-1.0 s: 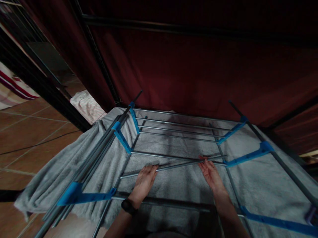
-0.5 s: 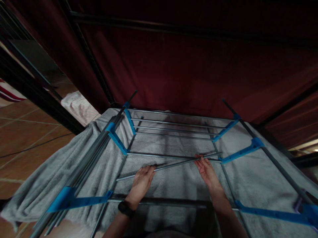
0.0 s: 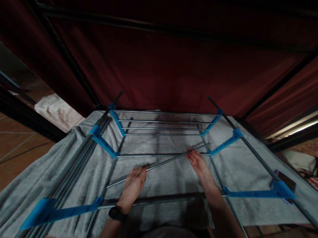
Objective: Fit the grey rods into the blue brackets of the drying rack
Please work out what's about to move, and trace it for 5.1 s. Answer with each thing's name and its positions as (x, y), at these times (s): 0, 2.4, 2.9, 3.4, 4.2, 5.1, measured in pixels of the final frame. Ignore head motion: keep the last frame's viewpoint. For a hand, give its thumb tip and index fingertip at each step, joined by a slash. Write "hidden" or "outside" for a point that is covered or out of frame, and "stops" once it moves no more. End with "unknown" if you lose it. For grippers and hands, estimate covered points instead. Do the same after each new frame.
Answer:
left hand: (146, 173)/(149, 168) (144, 174)/(149, 168) (148, 167)/(149, 163) (146, 167)/(148, 164) (149, 166)/(149, 162) (152, 163)/(152, 160)

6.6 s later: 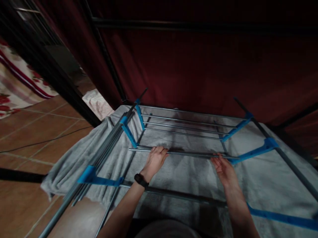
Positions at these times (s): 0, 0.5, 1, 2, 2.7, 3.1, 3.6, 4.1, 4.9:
grey metal rod: (180, 153) (182, 152) (182, 150) (182, 151) (182, 150) (182, 151) (180, 151) (183, 148) (192, 144)
left hand: (168, 154)/(168, 152) (169, 151)/(169, 148) (169, 149)/(169, 147) (169, 149)/(169, 147) (169, 149)/(168, 147) (169, 150)/(168, 148) (166, 150)/(166, 149) (165, 152)/(165, 149) (170, 148)/(170, 145)
right hand: (219, 157)/(220, 157) (219, 155)/(220, 156) (219, 155)/(220, 156) (219, 155)/(222, 156) (219, 154)/(220, 157) (216, 156)/(216, 157) (222, 154)/(224, 156) (226, 151)/(227, 152) (240, 145)/(240, 147)

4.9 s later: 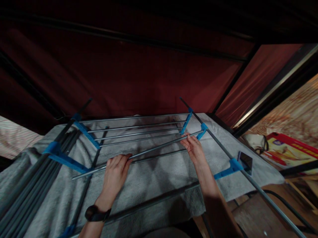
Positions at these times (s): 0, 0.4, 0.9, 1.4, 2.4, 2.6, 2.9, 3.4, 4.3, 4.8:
grey metal rod: (152, 149) (152, 149) (150, 147) (149, 144) (148, 144) (148, 144) (150, 143) (148, 142) (151, 140) (151, 139)
left hand: (131, 161)/(132, 157) (131, 159)/(132, 155) (129, 157)/(131, 152) (127, 154)/(129, 149) (128, 150)/(129, 146) (128, 151)/(130, 146) (128, 151)/(130, 146) (102, 151)/(106, 139) (51, 160)/(51, 146) (50, 158)/(51, 153)
right hand: (187, 136)/(188, 138) (187, 135)/(188, 135) (188, 134)/(188, 135) (189, 134)/(189, 134) (185, 136)/(186, 137) (180, 137)/(182, 139) (174, 139)/(175, 139) stops

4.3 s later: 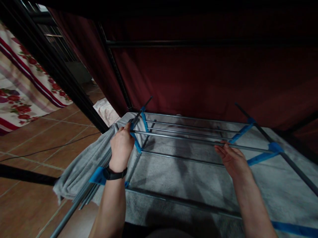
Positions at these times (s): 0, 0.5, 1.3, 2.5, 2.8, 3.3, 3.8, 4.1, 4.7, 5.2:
left hand: (130, 133)/(130, 124) (129, 131)/(129, 128) (130, 133)/(130, 128) (128, 134)/(129, 128) (128, 134)/(129, 129) (132, 132)/(130, 126) (154, 136)/(156, 129) (154, 136)/(157, 132) (157, 137)/(160, 132) (161, 138)/(161, 136)
right hand: (225, 146)/(225, 147) (224, 145)/(224, 146) (224, 145)/(224, 146) (224, 146)/(224, 147) (224, 145)/(225, 149) (226, 146)/(226, 148) (245, 148)/(244, 150) (246, 147)/(246, 149) (245, 148)/(247, 151) (245, 149)/(248, 151)

